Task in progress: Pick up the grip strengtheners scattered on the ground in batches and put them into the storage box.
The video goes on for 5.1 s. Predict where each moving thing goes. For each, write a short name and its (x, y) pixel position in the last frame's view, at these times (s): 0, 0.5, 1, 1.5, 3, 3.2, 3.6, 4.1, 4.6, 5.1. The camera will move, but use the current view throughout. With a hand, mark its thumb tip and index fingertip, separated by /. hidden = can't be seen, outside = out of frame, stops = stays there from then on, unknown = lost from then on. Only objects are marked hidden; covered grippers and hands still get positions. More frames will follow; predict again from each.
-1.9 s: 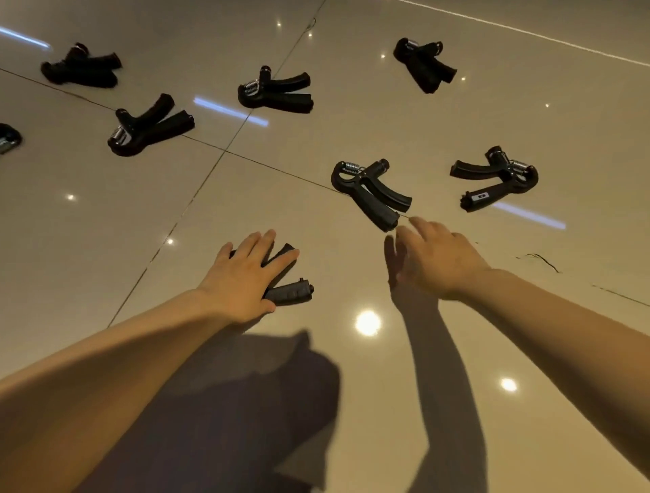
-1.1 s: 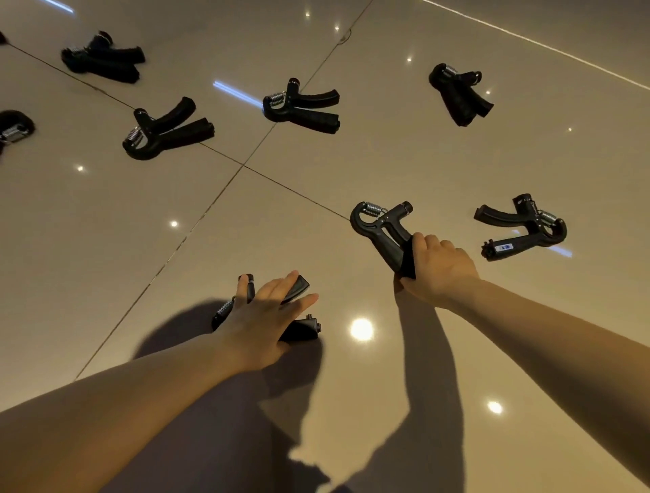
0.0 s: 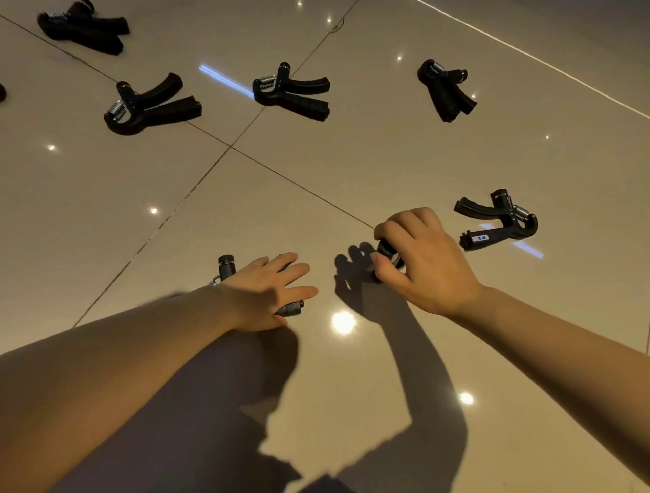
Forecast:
black grip strengthener: (254, 290) (260, 296) (356, 474) hidden hidden hidden hidden outside outside outside
black grip strengthener: (389, 256) (405, 288) outside hidden hidden hidden hidden outside outside hidden
left hand: (292, 316)/(320, 281) (279, 328)/(296, 296) (403, 491)/(385, 391) unknown
right hand: (375, 251)/(383, 244) (384, 283)/(394, 279) (506, 394)/(515, 384) unknown

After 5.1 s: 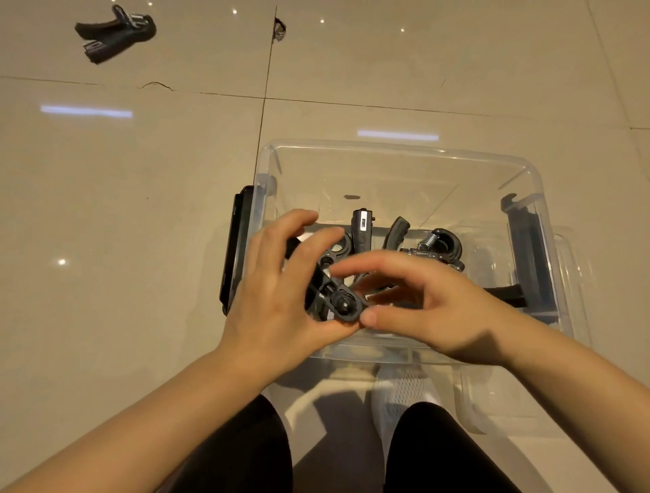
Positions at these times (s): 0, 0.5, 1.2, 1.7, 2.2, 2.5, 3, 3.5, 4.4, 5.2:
black grip strengthener: (327, 287) (337, 276) (323, 269) (322, 271) (328, 270) stops
black grip strengthener: (462, 297) (462, 297) hidden hidden (438, 302) (442, 304) (462, 228) (444, 282) (441, 287) (442, 289)
left hand: (371, 305)/(337, 225) (354, 288)/(328, 225) (283, 259)/(275, 210) (284, 263)/(281, 215) (337, 277)/(326, 247) (334, 275)/(323, 246) (328, 274)/(326, 252) (325, 273)/(326, 248) stops
right hand: (357, 313)/(326, 268) (372, 269)/(343, 241) (346, 291)/(323, 288) (350, 295)/(326, 293) (433, 323)/(413, 273) (439, 315)/(421, 280) (489, 230)/(477, 217) (416, 278)/(420, 248) (406, 267)/(409, 246) (406, 290)/(410, 256)

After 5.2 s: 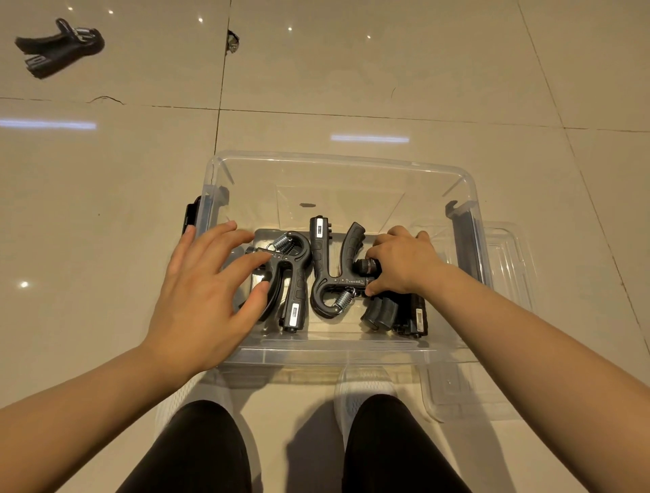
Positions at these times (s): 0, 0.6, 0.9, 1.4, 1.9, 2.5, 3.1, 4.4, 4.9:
left hand: (263, 280)/(268, 258) (263, 281)/(266, 258) (262, 283)/(265, 227) unknown
right hand: (360, 290)/(365, 257) (362, 279)/(359, 231) (424, 331)/(403, 253) unknown

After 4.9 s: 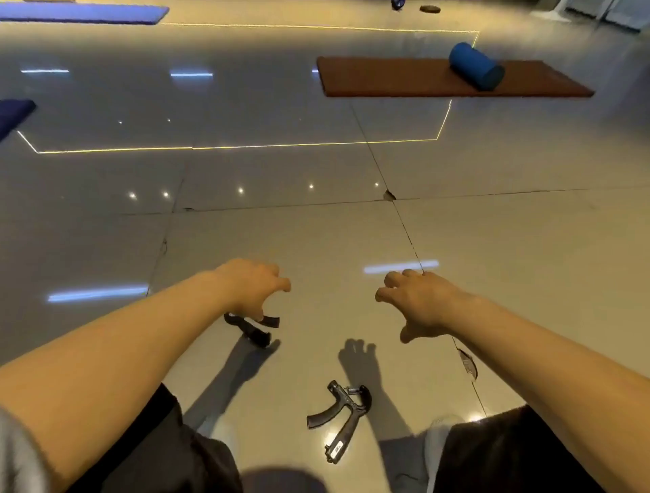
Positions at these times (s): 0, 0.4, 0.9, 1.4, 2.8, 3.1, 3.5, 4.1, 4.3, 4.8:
black grip strengthener: (250, 326) (250, 326) (251, 318) (280, 362) (314, 253) (271, 259) (329, 251) (499, 314) (526, 306) outside
black grip strengthener with white label: (342, 417) (342, 417) (336, 416) (362, 367) (386, 238) (411, 215) (439, 210) (646, 260) outside outside
left hand: (266, 311)/(292, 283) (285, 326)/(299, 311) (266, 340)/(267, 316) (312, 380)/(306, 348) (333, 247)/(329, 236) (294, 217)/(306, 215) (357, 216)/(363, 210) (557, 276)/(569, 237) (597, 272)/(626, 241) outside
right hand: (395, 334)/(374, 291) (358, 399)/(334, 371) (358, 446)/(331, 410) (360, 416)/(339, 368) (357, 253)/(375, 208) (381, 198)/(420, 157) (411, 177)/(455, 134) outside outside outside

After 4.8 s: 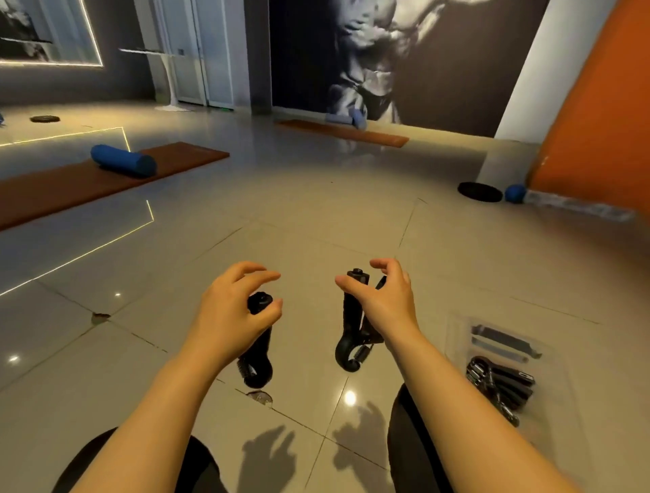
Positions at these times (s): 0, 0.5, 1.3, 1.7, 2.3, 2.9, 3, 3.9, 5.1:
black grip strengthener: (256, 341) (402, 337) (598, 424) outside (641, 448) outside outside outside outside
black grip strengthener with white label: (360, 320) (470, 319) outside outside outside outside outside outside outside
left hand: (285, 299)/(282, 274) (430, 321)/(432, 298) (642, 438)/(638, 415) outside outside/(637, 411) outside outside outside outside/(635, 324)
right hand: (337, 274)/(368, 258) (449, 284)/(479, 263) outside outside outside/(645, 339) outside/(644, 316) outside/(629, 307) outside (617, 331)/(576, 304)

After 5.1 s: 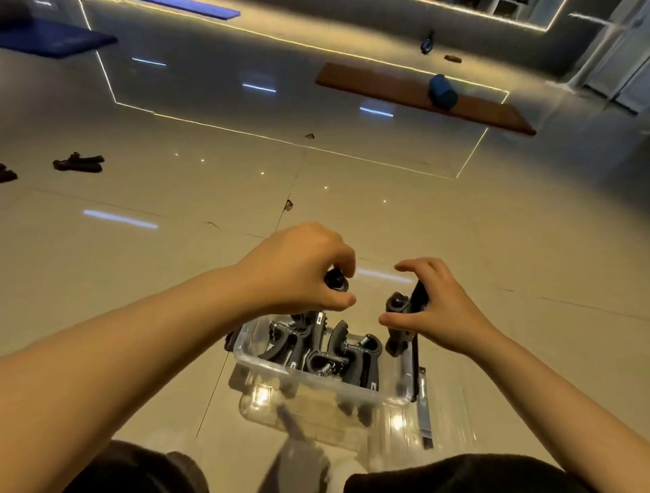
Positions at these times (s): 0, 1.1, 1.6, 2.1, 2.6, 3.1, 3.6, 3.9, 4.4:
black grip strengthener: (325, 290) (280, 328) (280, 326) (281, 328) (280, 327) (283, 323) (288, 312) (287, 330) (287, 334)
black grip strengthener with white label: (404, 318) (379, 346) (332, 322) (320, 337) (320, 338) (311, 321) stops
left hand: (363, 293)/(357, 270) (292, 335)/(284, 329) (293, 335)/(286, 326) (293, 334)/(287, 324) (292, 333)/(285, 323) (297, 333)/(290, 306) (274, 305)/(275, 288) (274, 305)/(275, 300) (271, 304)/(274, 302)
right hand: (378, 315)/(391, 262) (388, 373)/(383, 341) (329, 314)/(341, 307) (317, 315)/(333, 306) (316, 359)/(306, 332) (286, 360)/(284, 327) (294, 344)/(282, 325) (297, 351)/(282, 354) (297, 374)/(285, 361)

